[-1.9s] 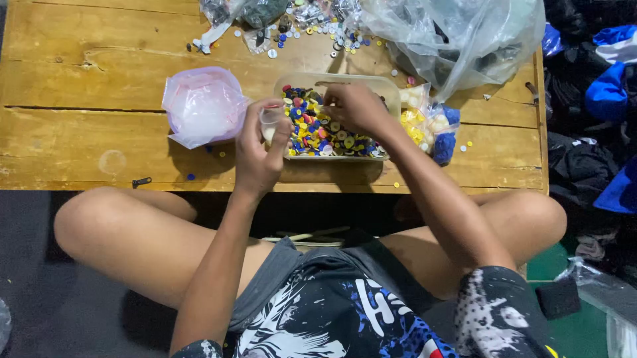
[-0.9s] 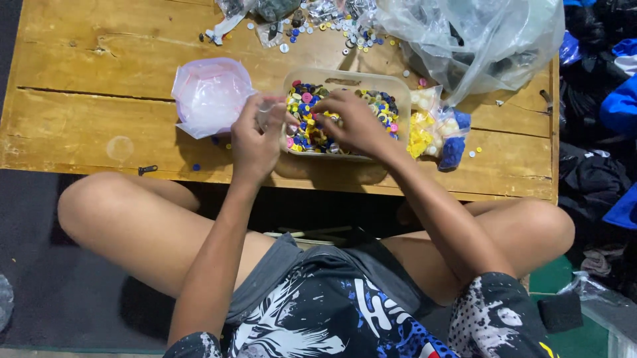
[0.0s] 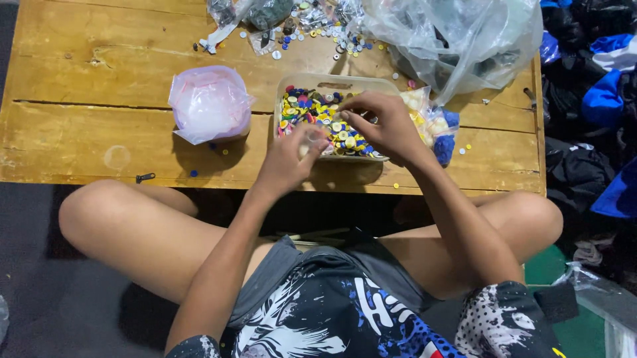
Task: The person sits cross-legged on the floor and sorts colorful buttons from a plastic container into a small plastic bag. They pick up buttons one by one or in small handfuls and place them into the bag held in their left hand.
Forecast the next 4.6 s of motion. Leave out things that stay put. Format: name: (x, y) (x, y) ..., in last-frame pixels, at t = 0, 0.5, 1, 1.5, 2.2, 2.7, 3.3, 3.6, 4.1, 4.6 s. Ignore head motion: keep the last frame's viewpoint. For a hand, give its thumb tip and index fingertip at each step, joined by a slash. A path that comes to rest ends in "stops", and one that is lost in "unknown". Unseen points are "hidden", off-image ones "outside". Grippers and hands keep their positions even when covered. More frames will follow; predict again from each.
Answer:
small clear plastic bag of cream buttons: (310, 142) (308, 143) (274, 110) (279, 117) (281, 125) (312, 143) (300, 131) (304, 135) (311, 139) (313, 142)
left hand: (327, 147)/(323, 135) (312, 159)/(316, 125) (280, 123)/(264, 89) (283, 123)/(279, 111) (302, 120)/(292, 109) (319, 157)/(313, 131) (321, 134)/(306, 128) (322, 138)/(311, 121) (324, 146)/(317, 132) (327, 151)/(321, 134)
right hand: (343, 115)/(338, 109) (329, 119)/(319, 112) (285, 131)/(290, 120) (286, 132)/(281, 109) (290, 132)/(296, 119) (332, 125)/(326, 118) (364, 130)/(353, 122) (355, 132)/(352, 127) (348, 115)/(343, 109) (353, 114)/(349, 104)

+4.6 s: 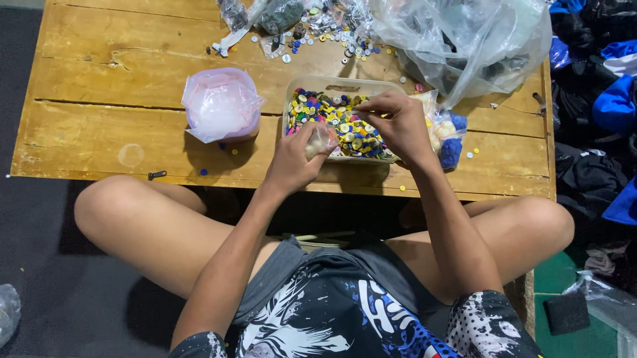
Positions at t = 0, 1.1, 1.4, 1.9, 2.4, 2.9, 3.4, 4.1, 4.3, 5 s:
small clear plastic bag of cream buttons: (320, 141) (315, 127) (311, 128) (301, 127) (304, 126) (315, 132) (313, 132) (320, 134) (312, 137) (319, 140)
left hand: (333, 151)/(327, 134) (329, 141)/(319, 110) (331, 143)/(319, 114) (316, 129)/(315, 112) (312, 137)/(307, 108) (333, 140)/(322, 116) (330, 138)/(322, 117) (329, 136)/(326, 125) (333, 138)/(327, 119) (333, 144)/(325, 126)
right hand: (359, 115)/(355, 105) (370, 122)/(369, 110) (387, 127)/(382, 120) (376, 128)/(368, 112) (356, 123)/(344, 113) (384, 113)/(367, 98) (371, 124)/(363, 117) (357, 119)/(351, 111) (358, 125)/(352, 116) (340, 125)/(334, 116)

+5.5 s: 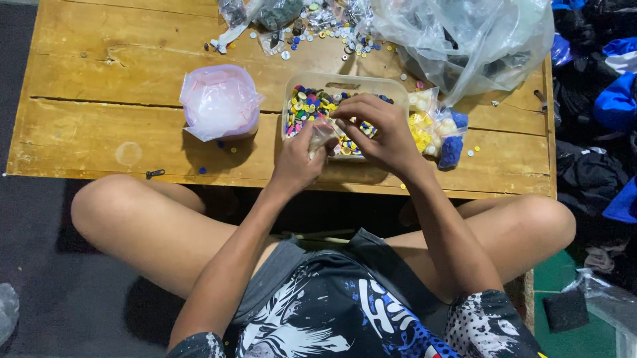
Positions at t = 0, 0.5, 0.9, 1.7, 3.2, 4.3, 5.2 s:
small clear plastic bag of cream buttons: (321, 137) (319, 138) (325, 142) (336, 144) (305, 133) (324, 132) (324, 127)
left hand: (327, 143)/(329, 130) (334, 149)/(329, 126) (335, 155)/(333, 134) (333, 162)/(338, 134) (313, 142)/(309, 114) (337, 144)/(331, 122) (326, 144)/(328, 120)
right hand: (339, 119)/(331, 114) (320, 150)/(326, 148) (353, 116)/(352, 115) (345, 138)/(345, 130) (358, 126)/(351, 110) (344, 127)/(337, 116) (343, 129)/(340, 124)

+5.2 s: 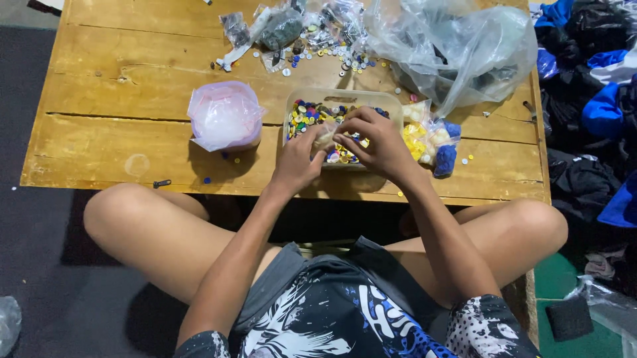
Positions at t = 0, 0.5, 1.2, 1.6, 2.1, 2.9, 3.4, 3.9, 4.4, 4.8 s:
right hand: (341, 137)/(338, 132) (369, 144)/(363, 135) (386, 152)/(381, 148) (374, 155)/(374, 152) (373, 155)/(371, 154) (373, 157)/(371, 155) (371, 155)/(370, 155) (371, 157)/(369, 154) (376, 151)/(373, 146) (364, 142)/(358, 128)

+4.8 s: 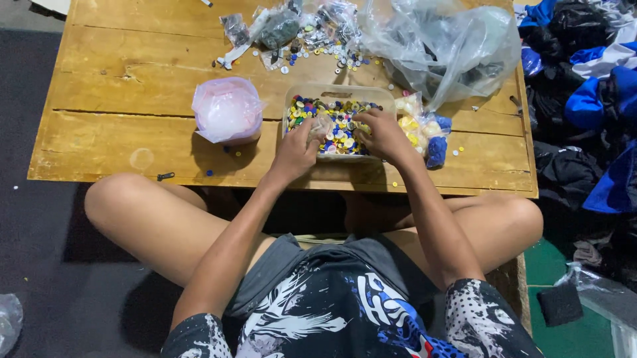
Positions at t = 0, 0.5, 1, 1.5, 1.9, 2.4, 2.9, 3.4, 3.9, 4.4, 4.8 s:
small clear plastic bag of cream buttons: (318, 129) (313, 126) (315, 132) (317, 132) (315, 130) (302, 125) (297, 116) stops
left hand: (318, 140)/(321, 130) (331, 130)/(322, 118) (334, 134)/(326, 126) (332, 133)/(325, 124) (332, 132)/(323, 123) (318, 120)/(312, 114) (307, 112)/(308, 111) stops
right hand: (357, 132)/(352, 119) (359, 125)/(353, 112) (342, 137)/(344, 130) (345, 132)/(344, 125) (334, 127)/(341, 106) (347, 120)/(340, 111) (360, 118)/(344, 107) (352, 113)/(348, 109) (364, 109)/(359, 104) (355, 122)/(348, 116) (357, 117)/(349, 108)

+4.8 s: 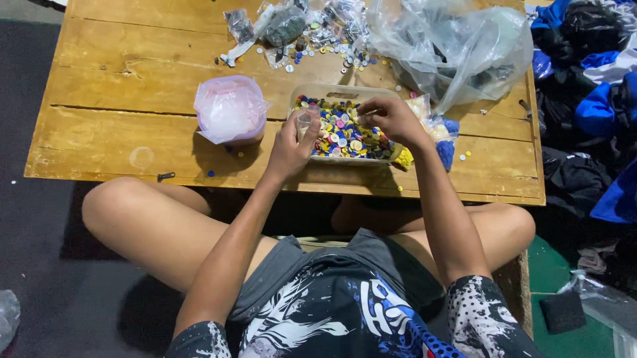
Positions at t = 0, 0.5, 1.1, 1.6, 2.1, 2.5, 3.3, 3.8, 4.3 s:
small clear plastic bag of cream buttons: (306, 123) (314, 130) (340, 134) (339, 134) (328, 122) (343, 135) (325, 133) (317, 121) (320, 125)
left hand: (318, 121)/(316, 118) (333, 128)/(323, 117) (352, 148)/(343, 129) (356, 146)/(345, 126) (343, 135)/(332, 114) (348, 150)/(348, 132) (333, 123)/(334, 119) (323, 111)/(329, 115) (328, 115)/(330, 117)
right hand: (364, 121)/(356, 112) (358, 126)/(354, 114) (359, 124)/(352, 106) (360, 122)/(356, 110) (378, 123)/(377, 105) (358, 129)/(357, 114) (373, 129)/(367, 122) (370, 123)/(364, 118) (362, 133)/(360, 128)

